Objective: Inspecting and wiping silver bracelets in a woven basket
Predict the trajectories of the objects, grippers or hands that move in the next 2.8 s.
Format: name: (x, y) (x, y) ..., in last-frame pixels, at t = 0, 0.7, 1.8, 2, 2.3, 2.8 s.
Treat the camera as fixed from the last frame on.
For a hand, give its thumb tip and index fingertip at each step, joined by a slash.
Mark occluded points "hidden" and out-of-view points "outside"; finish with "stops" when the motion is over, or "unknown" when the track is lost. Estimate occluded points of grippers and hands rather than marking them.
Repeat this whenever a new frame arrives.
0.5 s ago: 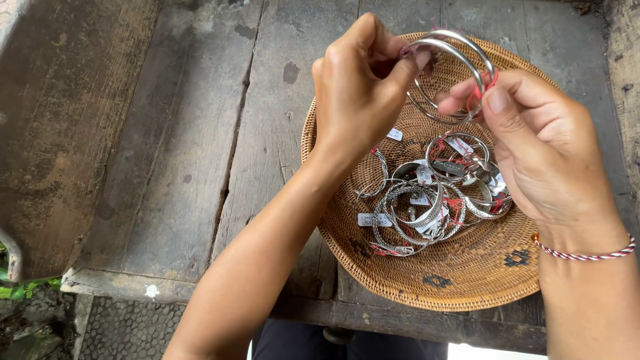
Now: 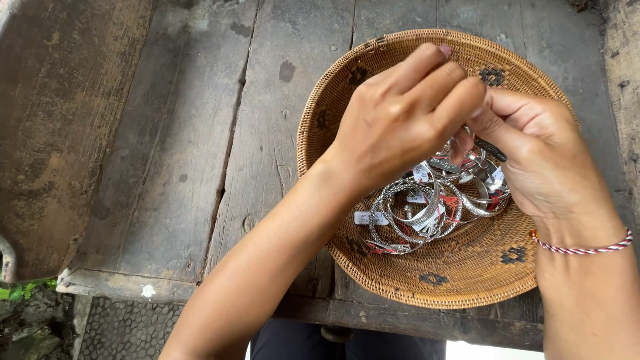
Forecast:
pair of silver bangles tied with red string: (468, 128) (457, 86) (456, 89) (458, 90) (470, 137) (449, 100)
small purple polishing cloth: (445, 50) (441, 89) (434, 92) (419, 79) (424, 87) (433, 98)
left hand: (475, 81)/(457, 104) (452, 101)/(425, 90) (445, 103)/(427, 96) (426, 84)/(423, 77) (460, 107)/(465, 101) (433, 105)/(426, 100)
right hand: (465, 105)/(456, 141) (494, 113)/(483, 119) (492, 102)/(482, 112) (485, 98)/(473, 116) (465, 112)/(459, 129) (473, 108)/(464, 121)

